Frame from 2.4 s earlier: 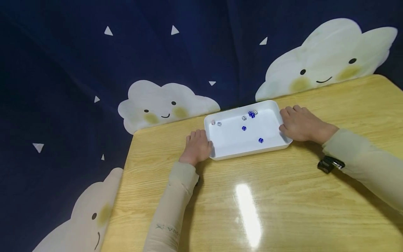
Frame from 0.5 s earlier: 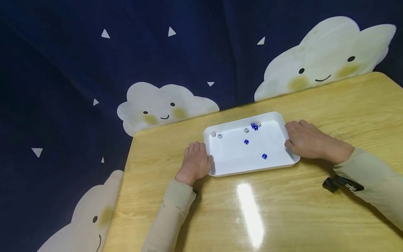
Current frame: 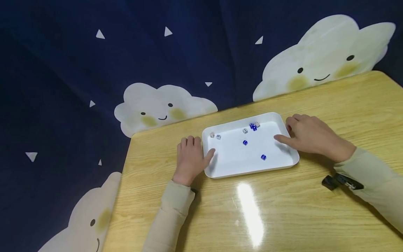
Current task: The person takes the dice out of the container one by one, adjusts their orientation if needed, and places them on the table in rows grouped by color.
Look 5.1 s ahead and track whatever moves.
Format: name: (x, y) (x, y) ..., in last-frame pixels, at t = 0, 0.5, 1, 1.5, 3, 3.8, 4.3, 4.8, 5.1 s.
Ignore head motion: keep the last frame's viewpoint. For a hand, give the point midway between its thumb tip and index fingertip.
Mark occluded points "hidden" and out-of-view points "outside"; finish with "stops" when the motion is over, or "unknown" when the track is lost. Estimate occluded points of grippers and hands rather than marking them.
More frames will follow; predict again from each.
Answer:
left hand: (207, 147) (202, 138) (206, 137) (207, 143) (205, 149) stops
right hand: (285, 136) (277, 130) (269, 135) (270, 140) (263, 152) (265, 158) stops

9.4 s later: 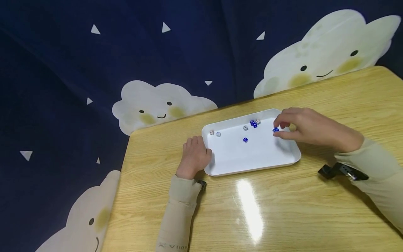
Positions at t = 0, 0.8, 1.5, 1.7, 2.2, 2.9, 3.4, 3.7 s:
blue die: (276, 130) (284, 119) (289, 115) (290, 115) (292, 114) (291, 112) stops
right hand: (277, 134) (285, 123) (291, 118) (292, 117) (293, 116) (292, 113) stops

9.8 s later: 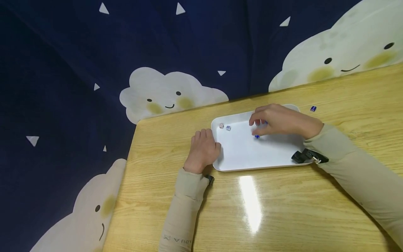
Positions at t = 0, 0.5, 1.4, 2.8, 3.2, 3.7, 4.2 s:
blue die: (257, 137) (257, 136) (257, 135) (257, 133) (257, 130) (259, 125) (264, 120)
right hand: (254, 131) (255, 135) (259, 139) (259, 137) (258, 133) (261, 128) (265, 123)

